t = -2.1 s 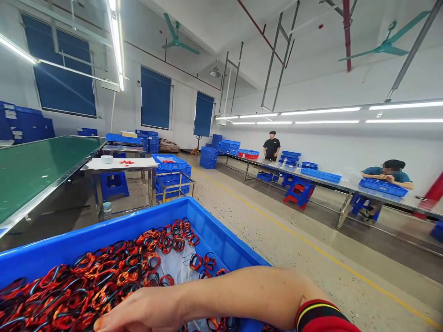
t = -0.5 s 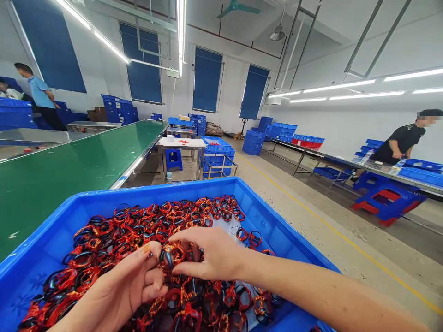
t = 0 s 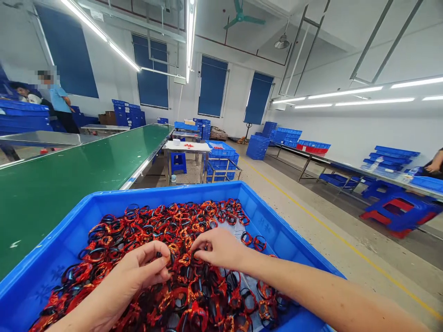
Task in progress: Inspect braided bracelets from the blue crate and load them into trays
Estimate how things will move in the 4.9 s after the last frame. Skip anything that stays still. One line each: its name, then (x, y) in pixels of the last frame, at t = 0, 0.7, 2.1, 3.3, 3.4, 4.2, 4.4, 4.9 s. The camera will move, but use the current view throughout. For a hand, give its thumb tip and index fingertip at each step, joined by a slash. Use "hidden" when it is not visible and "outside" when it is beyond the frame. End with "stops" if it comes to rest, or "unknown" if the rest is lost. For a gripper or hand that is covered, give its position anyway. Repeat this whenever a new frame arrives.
red-orange and black braided bracelet: hidden (192, 254) (175, 271) (167, 247) (167, 252) hidden hidden hidden
red-orange and black braided bracelet: hidden hidden hidden (200, 249) (200, 246) (185, 260) (177, 254) (177, 254)
left hand: (175, 255)/(169, 257) (180, 265)/(184, 266) (184, 264)/(190, 272) (167, 249)/(169, 242) (169, 251)/(172, 243) (180, 255)/(185, 267) (171, 249)/(167, 266) (168, 250)/(172, 263)
right hand: (197, 256)/(191, 253) (186, 258)/(185, 261) (191, 252)/(178, 249) (193, 254)/(193, 256) (194, 254)/(195, 256) (186, 279)/(183, 290) (187, 276)/(181, 276) (183, 264)/(179, 250)

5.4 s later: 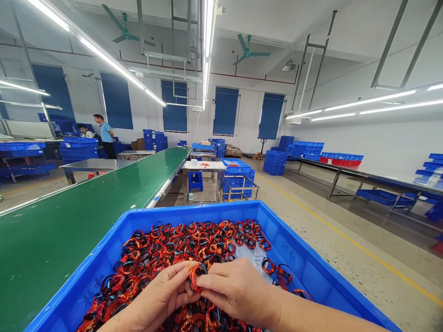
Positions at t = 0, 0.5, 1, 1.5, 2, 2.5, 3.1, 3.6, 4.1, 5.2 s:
red-orange and black braided bracelet: (197, 278) (196, 281) (193, 270) (186, 263) hidden hidden hidden hidden hidden hidden
red-orange and black braided bracelet: hidden hidden hidden hidden (210, 277) (207, 279) (200, 272) (196, 278) (197, 283) (186, 263)
left hand: (192, 266)/(200, 267) (190, 269)/(202, 261) (187, 261)/(198, 267) (186, 261)/(188, 245) (197, 275)/(199, 283) (197, 272)/(198, 292) (197, 274)/(198, 272) (191, 271)/(198, 275) (197, 277)/(202, 283) (192, 267)/(191, 261)
right hand: (204, 295)/(197, 288) (205, 299)/(197, 293) (203, 281)/(198, 280) (217, 295)/(205, 289) (208, 279)/(208, 281) (203, 284)/(206, 279) (208, 270)/(203, 267) (209, 279)/(196, 281) (207, 281)/(198, 259) (232, 297)/(220, 299)

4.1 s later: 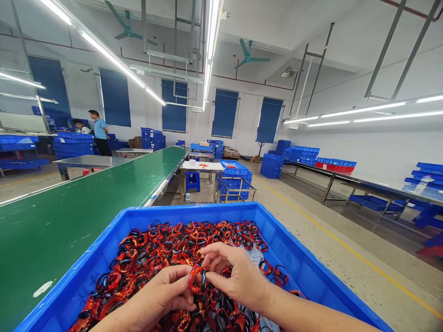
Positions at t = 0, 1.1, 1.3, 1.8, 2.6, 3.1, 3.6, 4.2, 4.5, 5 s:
red-orange and black braided bracelet: (197, 280) (186, 260) (186, 260) hidden hidden hidden hidden hidden hidden hidden
red-orange and black braided bracelet: hidden hidden (223, 292) (216, 264) (197, 270) (197, 276) (191, 282) (197, 268) (200, 268) (199, 262)
left hand: (197, 274)/(202, 281) (192, 265)/(191, 259) (189, 264)/(188, 264) (207, 281)/(208, 290) (194, 267)/(196, 275) (200, 269)/(203, 280) (203, 279)/(203, 292) (199, 266)/(201, 268) (198, 270)/(195, 263) (192, 264)/(192, 252)
right hand: (207, 278)/(199, 256) (230, 295)/(219, 297) (219, 286)/(212, 289) (209, 262)/(208, 256) (204, 269)/(199, 259) (202, 280)/(199, 253) (203, 300)/(195, 251) (204, 271)/(200, 261) (207, 266)/(205, 262) (215, 261)/(209, 254)

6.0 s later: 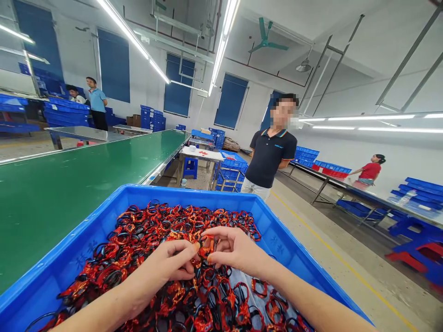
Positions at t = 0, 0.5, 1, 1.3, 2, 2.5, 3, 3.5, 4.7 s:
red-orange and black braided bracelet: (206, 245) (202, 245) (200, 250) (197, 249) (202, 243) (207, 244) (205, 248) (205, 251) (190, 254)
left hand: (202, 246)/(197, 261) (199, 251)/(195, 258) (201, 247)/(199, 255) (201, 248)/(200, 253) (198, 243)/(197, 243) (199, 248)/(199, 244) (197, 244)/(199, 233) (201, 251)/(202, 249) (191, 243)/(190, 245)
right hand: (208, 261)/(201, 238) (208, 246)/(200, 231) (212, 259)/(207, 216) (207, 262)/(206, 217) (207, 242)/(200, 239) (207, 238)/(201, 235) (206, 244)/(200, 241) (208, 244)/(203, 242) (212, 245)/(212, 245)

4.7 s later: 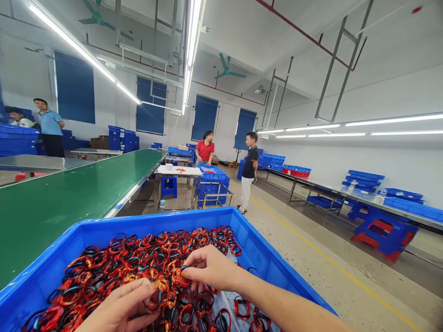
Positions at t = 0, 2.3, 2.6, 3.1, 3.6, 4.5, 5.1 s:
red-orange and black braided bracelet: (156, 293) hidden (155, 275) hidden hidden hidden hidden
red-orange and black braided bracelet: (182, 277) (187, 256) (174, 277) (170, 285) (163, 295) (154, 306) (156, 281)
right hand: (182, 276)/(184, 276) (190, 249)/(184, 247) (179, 268)/(172, 265) (173, 278)/(168, 272) (170, 284)/(167, 282) (169, 287)/(155, 285) (190, 271)/(182, 271)

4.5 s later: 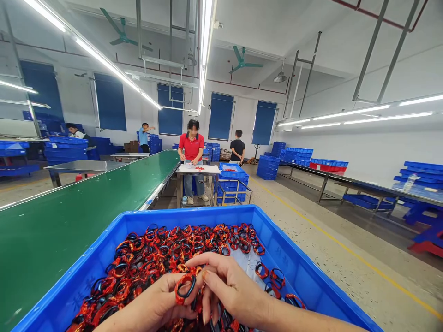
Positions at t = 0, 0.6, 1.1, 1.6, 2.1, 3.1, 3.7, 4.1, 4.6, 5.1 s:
red-orange and black braided bracelet: (186, 287) (185, 267) (179, 267) (183, 270) (183, 275) (190, 288) (194, 299) (190, 295) (186, 284) (184, 283)
red-orange and black braided bracelet: hidden hidden (209, 272) (214, 262) (216, 261) (208, 266) (203, 267) (198, 266) (193, 259) (200, 259)
left hand: (202, 286)/(199, 308) (184, 261)/(187, 263) (184, 260)/(185, 268) (185, 261)/(187, 267) (189, 268)/(193, 268) (197, 280)/(199, 288) (196, 290)/(199, 298) (194, 285)/(195, 296) (191, 276)/(189, 287) (188, 274)/(184, 288)
right hand: (197, 272)/(185, 269) (215, 261)/(207, 261) (216, 270)/(213, 275) (209, 262)/(209, 264) (210, 261)/(209, 260) (200, 270)/(209, 281) (212, 261)/(215, 271) (203, 265)/(206, 272) (199, 276)/(194, 270) (207, 267)/(206, 267)

